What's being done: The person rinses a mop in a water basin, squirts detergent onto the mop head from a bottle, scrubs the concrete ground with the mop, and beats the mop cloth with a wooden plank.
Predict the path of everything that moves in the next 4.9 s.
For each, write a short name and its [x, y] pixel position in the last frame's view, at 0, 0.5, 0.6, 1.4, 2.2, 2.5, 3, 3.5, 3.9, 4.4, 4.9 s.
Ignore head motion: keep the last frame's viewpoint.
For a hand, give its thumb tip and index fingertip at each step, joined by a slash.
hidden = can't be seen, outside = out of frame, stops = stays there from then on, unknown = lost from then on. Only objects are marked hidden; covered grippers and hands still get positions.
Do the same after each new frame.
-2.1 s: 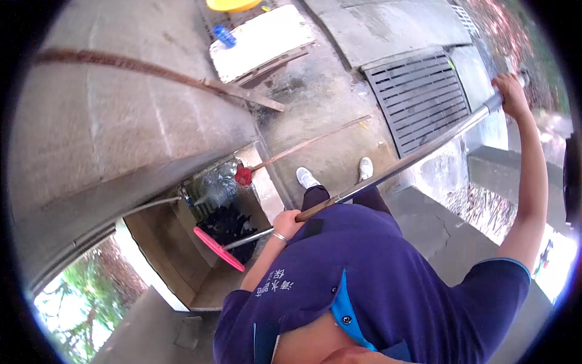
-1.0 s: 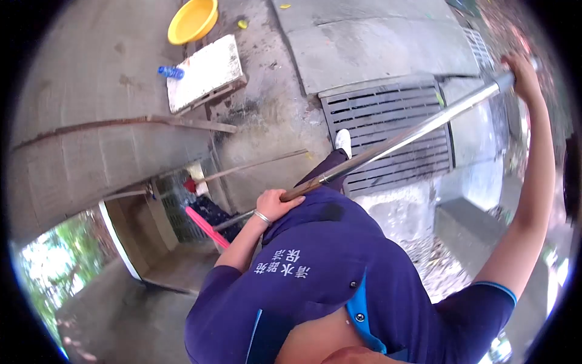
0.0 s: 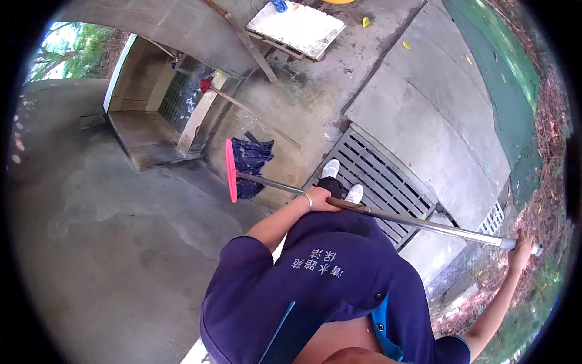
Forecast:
mop with pink head and dark blue cloth: [335, 201] [314, 190] [313, 182] [431, 111] [426, 12] outside outside outside outside outside outside
left hand: [338, 211]/[324, 203] [318, 198]/[305, 192] [316, 191]/[303, 185] [467, 144]/[467, 123] [442, 16]/[436, 10] outside outside outside outside outside outside
right hand: [520, 242]/[521, 231] [505, 224]/[504, 215] [509, 223]/[509, 212] [511, 127]/[511, 118] [504, 47]/[501, 42] [506, 90]/[506, 91] [496, 15]/[495, 16] outside outside outside outside

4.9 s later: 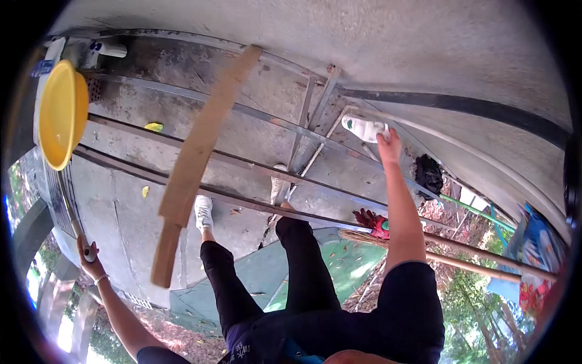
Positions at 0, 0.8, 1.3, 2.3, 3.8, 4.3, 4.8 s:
mop with pink head and dark blue cloth: [70, 211] [31, 262] hidden hidden hidden hidden hidden
white detergent pump bottle: [366, 129] outside hidden hidden hidden hidden hidden
left hand: [93, 245]/[80, 236] [68, 308]/[59, 304] unknown

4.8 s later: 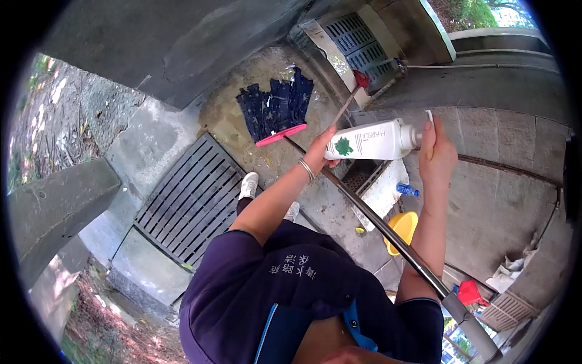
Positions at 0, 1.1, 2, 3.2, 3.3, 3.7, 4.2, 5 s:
mop with pink head and dark blue cloth: [338, 183] [338, 183] [347, 206] [374, 245] [373, 247] [375, 220] [353, 185] [294, 228]
white detergent pump bottle: [371, 142] [351, 153] [362, 169] [396, 221] stops
left hand: [330, 126]/[343, 143] [315, 138]/[324, 151] [352, 206]/[351, 185] [385, 246]/[384, 241] [382, 244]/[382, 241] [385, 258]/[387, 253] [354, 224]/[351, 216] [279, 260]/[281, 255]
right hand: [425, 123]/[432, 117] [407, 141]/[413, 136] [387, 183]/[396, 177] [414, 225]/[422, 223] [440, 246]/[434, 235] outside/[444, 360] [425, 362]/[426, 357] outside

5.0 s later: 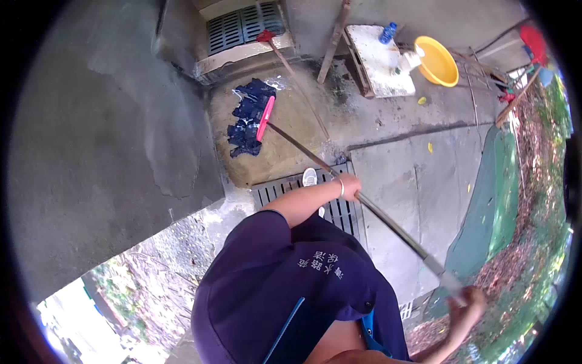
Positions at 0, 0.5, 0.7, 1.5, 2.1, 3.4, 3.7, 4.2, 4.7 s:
mop with pink head and dark blue cloth: [327, 168] [292, 186] [270, 179] [270, 208] [260, 194] [263, 196] [256, 156] [261, 192] [267, 195]
left hand: [354, 201]/[352, 195] [313, 237]/[315, 231] [287, 225]/[289, 219] [281, 271]/[284, 260] [266, 249]/[267, 239] [272, 252]/[272, 241] [255, 185]/[256, 180] [266, 243]/[267, 234] [278, 253]/[277, 242]
right hand: [450, 298]/[466, 290] [357, 322]/[364, 318] [334, 315]/[340, 313] [318, 357]/[321, 354] [299, 341]/[303, 338] [309, 343]/[313, 341] [283, 290]/[287, 287] [295, 340]/[298, 337] [316, 347]/[321, 345]

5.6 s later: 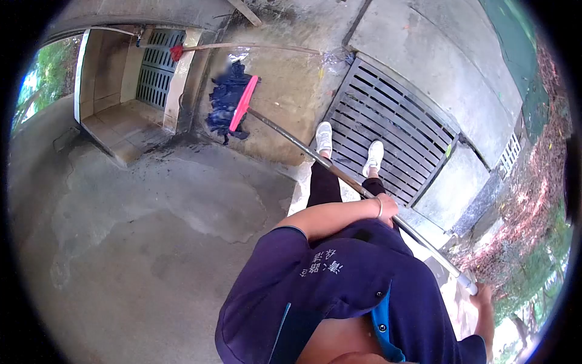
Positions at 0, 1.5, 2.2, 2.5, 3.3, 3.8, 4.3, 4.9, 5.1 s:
mop with pink head and dark blue cloth: [335, 170] [338, 165] [327, 155] [307, 160] [306, 137] [312, 144] [293, 145] [265, 116] [283, 130]
left hand: [389, 227]/[386, 213] [391, 213]/[384, 201] [378, 190]/[374, 185] [345, 180]/[343, 177] [344, 165]/[342, 162] [361, 182]/[358, 173] [328, 168]/[323, 160] [309, 128]/[303, 123] [350, 128]/[334, 120]
right hand: [472, 294]/[473, 288] [472, 277]/[476, 272] [481, 264]/[486, 256] [470, 258]/[470, 249] [444, 258]/[445, 252] [467, 259]/[467, 253] [441, 246]/[443, 236] [473, 191]/[464, 172] unknown

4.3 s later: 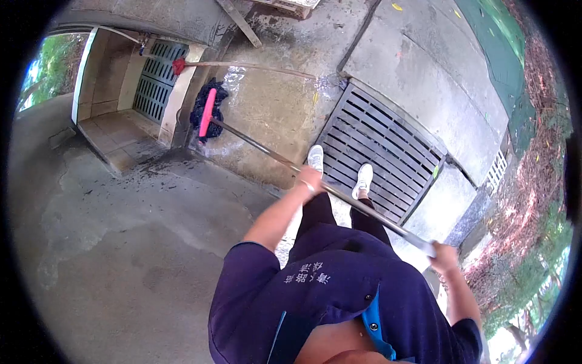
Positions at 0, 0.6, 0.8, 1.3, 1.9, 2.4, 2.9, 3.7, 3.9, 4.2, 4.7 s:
mop with pink head and dark blue cloth: [291, 165] [269, 136] [292, 149] [325, 189] [311, 188] [355, 186] [288, 146] [305, 157] [316, 170] [266, 163] [295, 153]
left hand: [323, 188]/[318, 181] [307, 149]/[302, 145] [350, 150]/[336, 141] [360, 201]/[355, 196] [344, 200]/[342, 196] [391, 220]/[387, 212] [318, 166]/[318, 162] [367, 198]/[362, 190] [383, 215]/[381, 205] [301, 174]/[300, 173] [343, 192]/[342, 188]
right hand: [432, 257]/[432, 248] [459, 203]/[451, 187] [550, 165]/[551, 146] [515, 249]/[517, 244] [475, 243]/[478, 239] [476, 301]/[480, 295] [406, 238]/[413, 227] [447, 259]/[448, 245] [467, 268]/[469, 257] [397, 240]/[402, 221] [419, 266]/[421, 258]

